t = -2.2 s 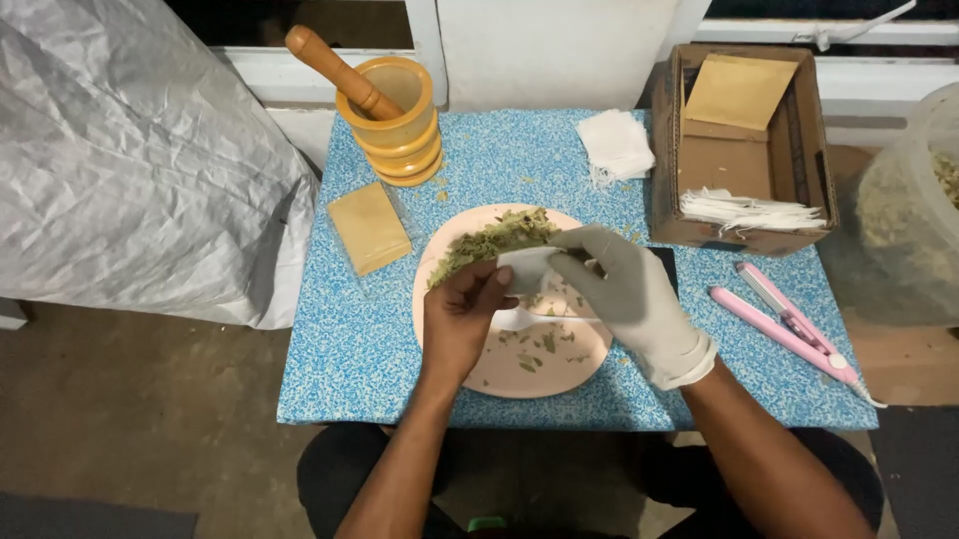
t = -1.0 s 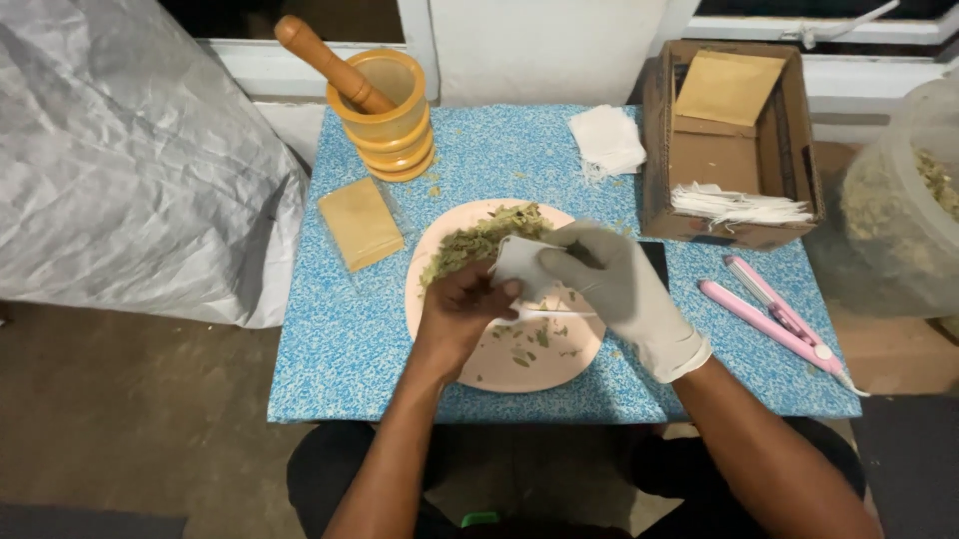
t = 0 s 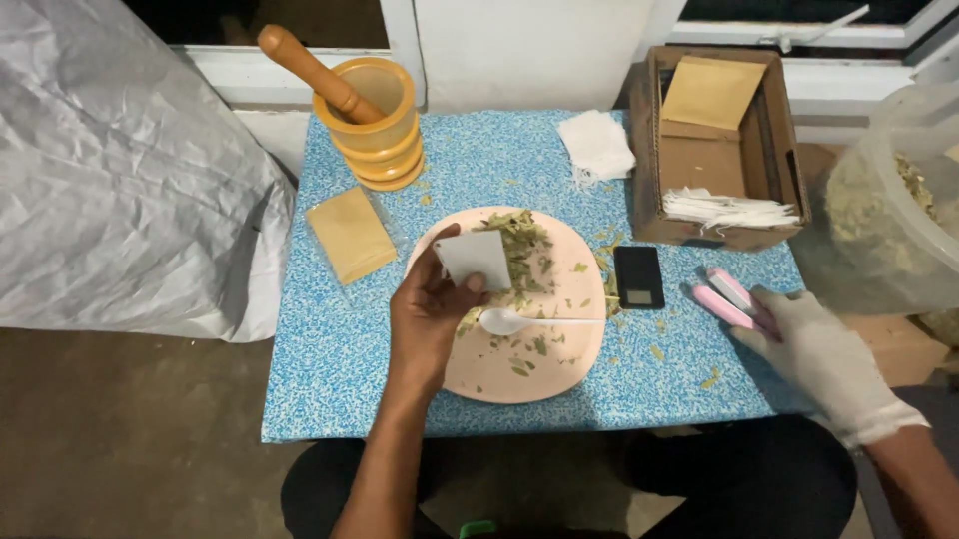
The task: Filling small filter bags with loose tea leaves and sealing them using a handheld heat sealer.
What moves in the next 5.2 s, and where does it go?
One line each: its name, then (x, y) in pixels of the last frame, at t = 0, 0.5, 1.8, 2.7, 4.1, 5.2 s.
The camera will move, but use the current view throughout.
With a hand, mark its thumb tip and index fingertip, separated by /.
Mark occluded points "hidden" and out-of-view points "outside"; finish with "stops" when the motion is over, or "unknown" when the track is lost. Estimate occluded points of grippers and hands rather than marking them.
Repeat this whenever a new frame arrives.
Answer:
white filter tea bag: (474, 259) (502, 272) (517, 288) (509, 308) (507, 278) (502, 282)
pink handheld heat sealer: (746, 311) (614, 273) (565, 248) (564, 277) (560, 248) (557, 252)
left hand: (479, 281)/(459, 232) (501, 288)/(482, 233) (508, 289)/(497, 242) (452, 271)/(457, 227) (491, 272)/(492, 259) (491, 272)/(493, 264)
right hand: (733, 330)/(747, 301) (618, 298)/(597, 253) (556, 278)/(538, 259) (539, 283)/(528, 266) (552, 268)/(545, 242) (537, 276)/(532, 242)

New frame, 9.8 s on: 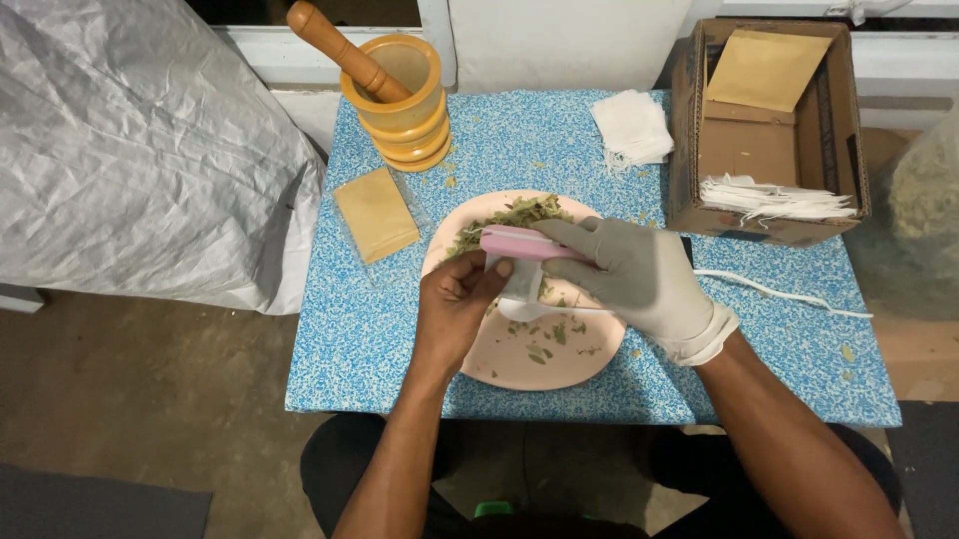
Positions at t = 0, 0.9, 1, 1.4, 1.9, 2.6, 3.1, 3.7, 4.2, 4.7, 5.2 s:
white filter tea bag: (518, 274) (520, 274) (520, 274) (522, 275) (523, 275) (520, 272) (519, 272) (520, 267) (510, 239) (482, 227) (478, 227)
pink handheld heat sealer: (550, 247) (553, 252) (553, 252) (555, 253) (556, 253) (555, 248) (552, 248) (555, 242) (620, 237) (766, 277) (765, 290)
left hand: (509, 263)/(514, 255) (507, 260)/(511, 260) (508, 259)/(512, 261) (511, 263)/(515, 264) (512, 264)/(517, 260) (508, 263)/(513, 259) (510, 262)/(515, 259) (515, 249)/(519, 248) (504, 237)/(507, 233) (478, 225)/(477, 226) (472, 226)/(477, 221)
right hand: (543, 264)/(543, 224) (547, 273)/(547, 234) (549, 271)/(549, 234) (552, 266)/(552, 235) (556, 267)/(558, 238) (551, 265)/(551, 233) (547, 265)/(547, 228) (553, 259)/(550, 219) (608, 264)/(605, 215) (758, 297)/(767, 256) (752, 309)/(769, 273)

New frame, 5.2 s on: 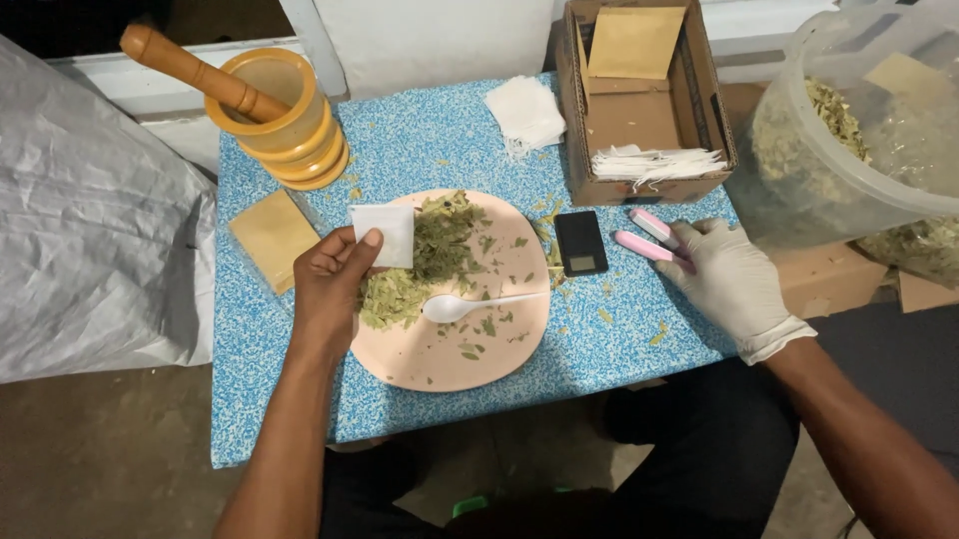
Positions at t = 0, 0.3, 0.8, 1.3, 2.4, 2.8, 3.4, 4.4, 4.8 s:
white filter tea bag: (384, 237) (384, 238) (388, 240) (392, 242) (462, 300) (588, 227) (590, 229) (604, 203) (601, 204)
pink handheld heat sealer: (670, 247) (669, 248) (647, 216) stops
left hand: (376, 236)/(382, 230) (375, 236)/(381, 230) (379, 237)/(385, 231) (384, 238)/(388, 233) (456, 293)/(464, 288) (416, 268)/(430, 249) (415, 270)/(426, 249) stops
right hand: (660, 267)/(670, 231) (658, 272)/(672, 228) (636, 254)/(606, 250) (637, 256)/(600, 259) (467, 287)/(445, 288) (596, 219)/(578, 208) (606, 218)/(595, 201) (620, 192)/(600, 183) (621, 186)/(595, 183)

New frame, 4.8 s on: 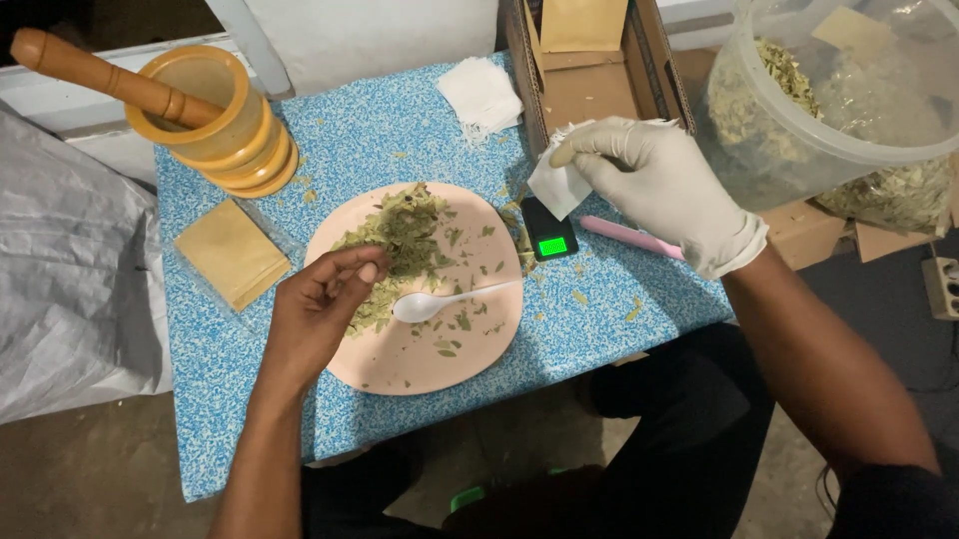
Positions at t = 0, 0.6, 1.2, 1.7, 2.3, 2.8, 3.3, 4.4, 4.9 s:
white filter tea bag: (560, 184) (547, 196) (560, 178) (518, 227) (475, 270) (545, 203) (557, 213) stops
left hand: (372, 270)/(380, 248) (374, 270)/(382, 249) (371, 272)/(379, 251) (397, 279)/(411, 258) (439, 301)/(435, 267) (390, 275)/(391, 241) (386, 271)/(391, 240) (379, 270)/(387, 241) (378, 270)/(385, 241)
right hand: (579, 164)/(553, 162) (561, 180)/(544, 170) (583, 173)/(561, 161) (536, 204)/(500, 212) (499, 232)/(464, 244) (559, 180)/(549, 173) (573, 198)/(564, 184) (645, 214)/(649, 185) (611, 201)/(610, 194)

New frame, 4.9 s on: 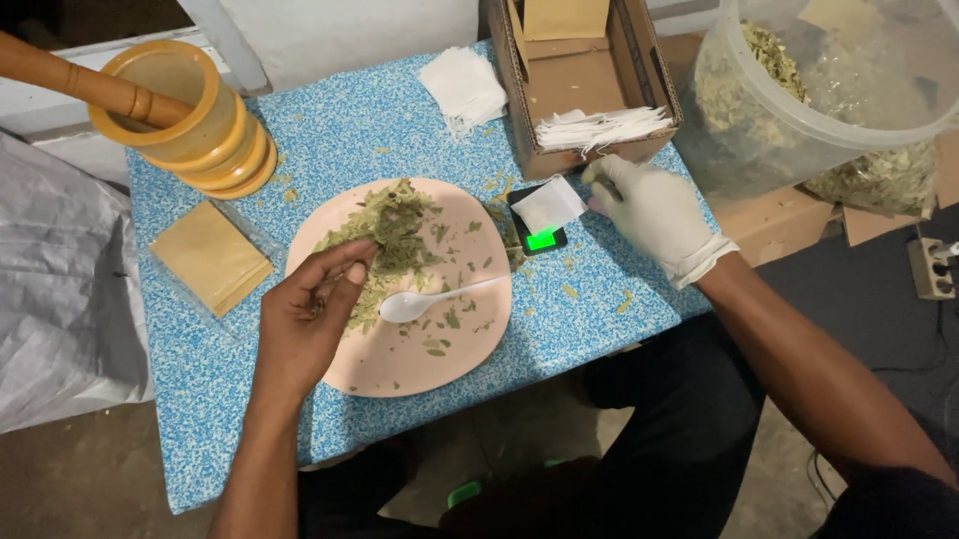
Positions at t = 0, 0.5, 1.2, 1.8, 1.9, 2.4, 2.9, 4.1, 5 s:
white filter tea bag: (548, 205) (545, 205) (427, 263) (393, 260) (387, 260) (345, 272) (359, 277) (347, 279) (384, 275)
white plastic spoon: (424, 301) (424, 301) (424, 301) (424, 301) (424, 301) (422, 299) (440, 239) (429, 253) (425, 296)
left hand: (359, 271)/(365, 241) (359, 271)/(365, 240) (450, 339)/(402, 234) (389, 290)/(361, 236) (380, 287)/(349, 228) (339, 302)/(323, 265) (343, 303)/(338, 271) (327, 308)/(324, 262) (368, 303)/(354, 257)
right hand: (598, 192)/(597, 185) (573, 200)/(583, 185) (450, 257)/(417, 206) (417, 227)/(403, 194) (426, 219)/(412, 206) (443, 290)/(449, 279) (478, 227)/(472, 220) (463, 249)/(455, 232) (453, 270)/(457, 257)

